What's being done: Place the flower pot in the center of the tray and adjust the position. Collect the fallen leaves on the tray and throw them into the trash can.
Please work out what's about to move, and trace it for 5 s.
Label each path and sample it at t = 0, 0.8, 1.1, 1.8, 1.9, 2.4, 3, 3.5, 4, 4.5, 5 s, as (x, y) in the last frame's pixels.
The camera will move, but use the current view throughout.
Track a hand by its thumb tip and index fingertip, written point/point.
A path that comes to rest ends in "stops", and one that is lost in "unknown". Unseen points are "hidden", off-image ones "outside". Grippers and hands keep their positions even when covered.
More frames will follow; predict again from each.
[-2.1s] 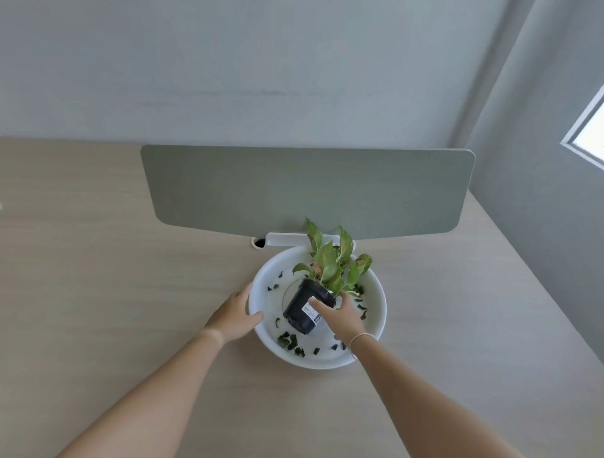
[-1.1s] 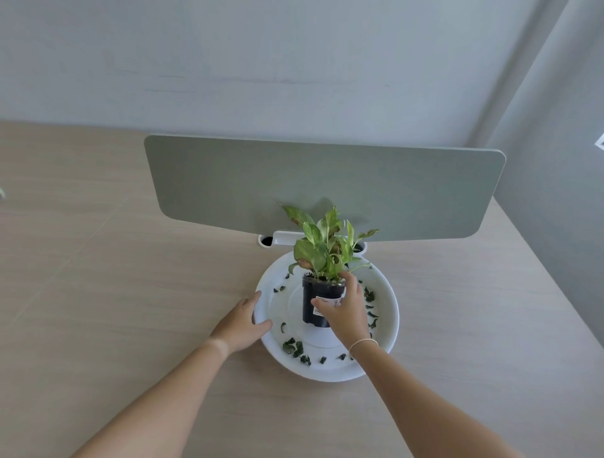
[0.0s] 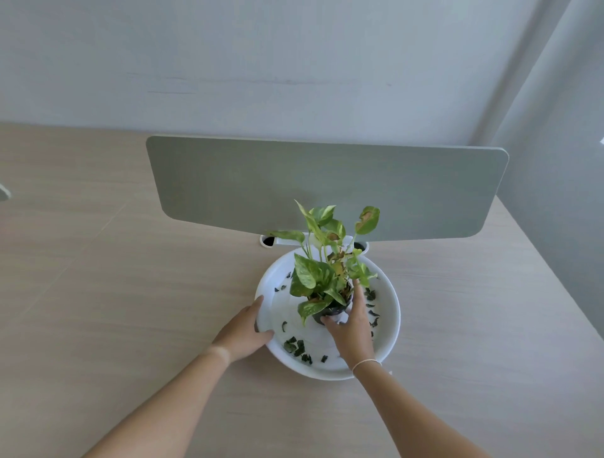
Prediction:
clump of dark green leaf scraps: (296, 348) (296, 348) (296, 348) (296, 348) (296, 348) (302, 354) (308, 350) (308, 340) (307, 342) (298, 341) (297, 347)
small bunch of dark leaf scraps: (330, 359) (330, 359) (330, 359) (330, 359) (330, 359) (354, 358) (347, 357) (346, 356) (348, 351) (351, 345) (352, 346)
left hand: (275, 330)/(262, 291) (275, 331)/(261, 291) (277, 330)/(263, 291) (289, 327)/(284, 306) (292, 331)/(286, 313) (314, 354)/(290, 340) (320, 353)/(297, 329) (296, 348)/(313, 348) (306, 354)/(313, 351) (290, 341)/(296, 339) (287, 341)/(294, 345)
right hand: (322, 319)/(352, 276) (328, 309)/(352, 274) (342, 319)/(351, 284) (360, 340)/(361, 322) (357, 341)/(364, 325) (336, 354)/(364, 345) (348, 350)/(352, 342) (353, 346)/(346, 346) (346, 349)/(344, 344) (354, 343)/(347, 341) (355, 344)/(348, 343)

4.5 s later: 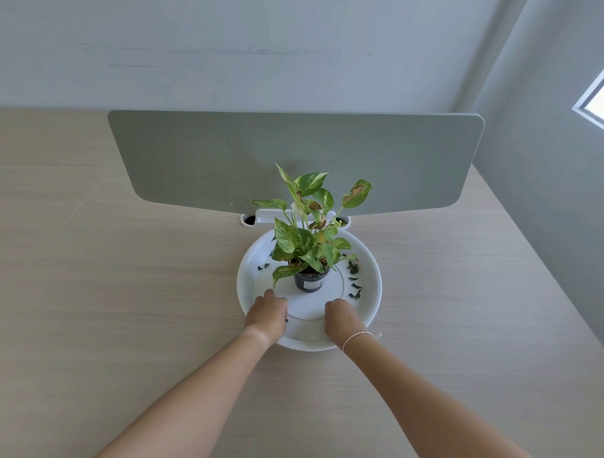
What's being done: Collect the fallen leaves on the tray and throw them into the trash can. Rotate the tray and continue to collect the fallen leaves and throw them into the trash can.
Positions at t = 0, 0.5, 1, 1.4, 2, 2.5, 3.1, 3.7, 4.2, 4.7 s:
clump of dark green leaf scraps: (283, 315) (282, 321) (283, 314) (283, 312) (342, 322) (523, 424) outside outside hidden hidden
small bunch of dark leaf scraps: (333, 314) (334, 315) (335, 315) (346, 310) (427, 345) outside outside outside hidden hidden
left hand: (275, 316)/(281, 314) (272, 316)/(279, 320) (280, 318)/(285, 318) (281, 318)/(289, 319) (336, 329)/(351, 333) (525, 433)/(526, 435) outside outside (541, 438)/(541, 417) (294, 323)/(295, 306)
right hand: (338, 314)/(331, 312) (339, 315)/(332, 314) (339, 316)/(332, 316) (344, 309)/(339, 315) (424, 338)/(407, 337) outside outside outside outside (385, 323)/(378, 318)

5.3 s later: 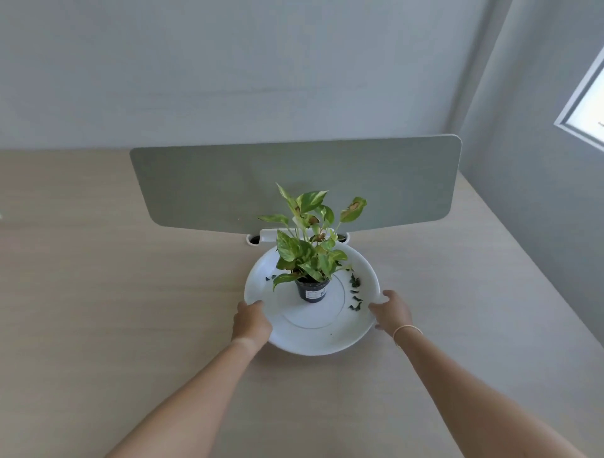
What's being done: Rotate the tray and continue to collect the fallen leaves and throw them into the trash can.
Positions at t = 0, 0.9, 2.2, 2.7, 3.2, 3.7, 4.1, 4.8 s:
bunch of curled leaf scraps: (356, 287) (356, 287) (356, 287) (356, 287) (356, 287) (299, 332) (302, 332) (304, 331)
left hand: (256, 323)/(264, 315) (273, 315)/(261, 293) (256, 313)/(262, 296) (262, 311)/(260, 286) (273, 307)/(276, 302) (289, 315)/(284, 316) (307, 327)/(292, 316) (313, 331)/(295, 312)
right hand: (373, 308)/(382, 294) (359, 324)/(352, 321) (356, 326)/(350, 318) (365, 314)/(373, 306) (353, 300)/(346, 289) (350, 300)/(340, 297) (347, 307)/(353, 319) (342, 315)/(342, 311)

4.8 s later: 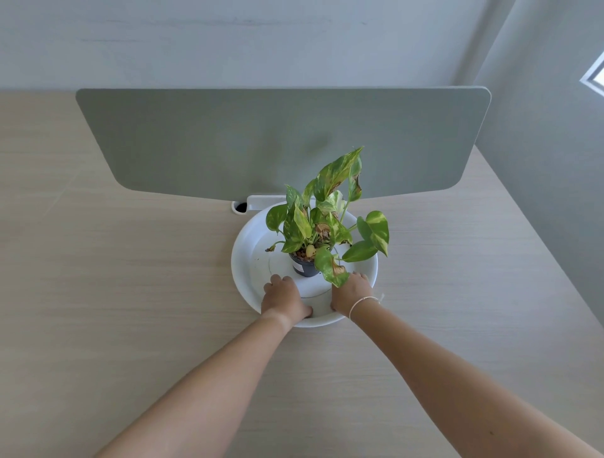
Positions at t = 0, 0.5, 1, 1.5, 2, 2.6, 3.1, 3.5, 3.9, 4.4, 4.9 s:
bunch of curled leaf scraps: (297, 308) (284, 297) (283, 297) (276, 295) (277, 301) (393, 367) outside outside hidden hidden hidden
small bunch of dark leaf scraps: (338, 299) (335, 294) (335, 292) (349, 283) (374, 298) (525, 422) outside outside outside hidden hidden
left hand: (308, 309)/(288, 288) (279, 302)/(285, 300) (276, 297)/(290, 303) (267, 286)/(280, 292) (269, 284)/(281, 291) (383, 341)/(396, 355) outside outside outside outside (339, 315)/(343, 305)
right hand: (339, 292)/(338, 287) (340, 286)/(333, 291) (337, 285)/(337, 296) (348, 276)/(343, 285) (374, 279)/(364, 284) (489, 370)/(461, 365) outside outside outside outside (441, 323)/(428, 317)

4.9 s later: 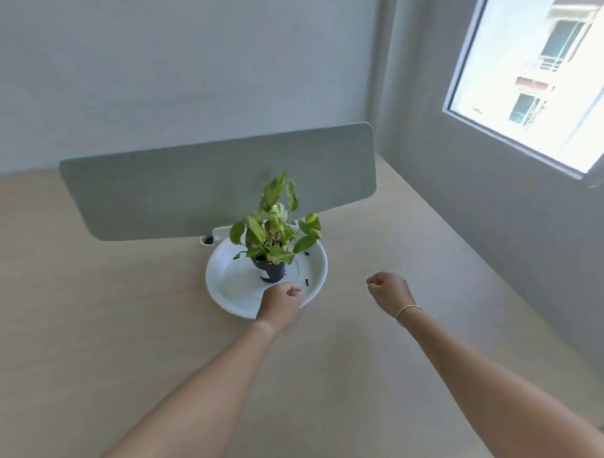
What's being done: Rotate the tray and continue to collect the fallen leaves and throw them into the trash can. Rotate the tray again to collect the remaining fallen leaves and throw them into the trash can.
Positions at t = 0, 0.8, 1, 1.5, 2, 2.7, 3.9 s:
leafy plant in black pot: (274, 239) (273, 242) (273, 245) (269, 248) stops
few tiny leaf scraps: (307, 268) (307, 268) (307, 268) (307, 268) (307, 268) (308, 274) (299, 281)
left hand: (298, 294)/(301, 290) (226, 301)/(230, 287) (219, 295)/(225, 278) (223, 297)/(217, 283) (237, 308)/(223, 293) (230, 300)/(220, 277) (230, 299)/(219, 277)
right hand: (375, 286)/(367, 286) (325, 269)/(325, 258) (325, 270)/(330, 260) (322, 293)/(316, 286) (316, 297)/(316, 298) (309, 267)/(309, 271) (302, 280)/(299, 283)

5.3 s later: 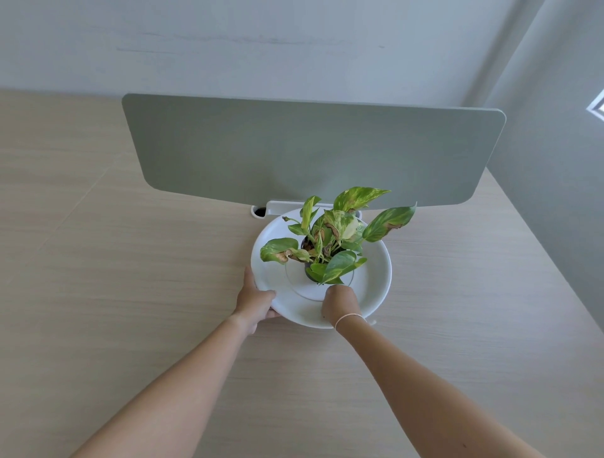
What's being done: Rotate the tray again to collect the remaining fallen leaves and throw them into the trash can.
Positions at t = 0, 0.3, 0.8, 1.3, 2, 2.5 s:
few tiny leaf scraps: (330, 302) (345, 303) (386, 310) (535, 412) outside outside
left hand: (275, 292)/(267, 263) (279, 295)/(268, 270) (273, 301)/(278, 292) (377, 343)/(385, 339) outside outside
right hand: (333, 301)/(328, 303) (352, 305)/(352, 301) (385, 310)/(389, 308) (518, 404)/(530, 405) outside outside

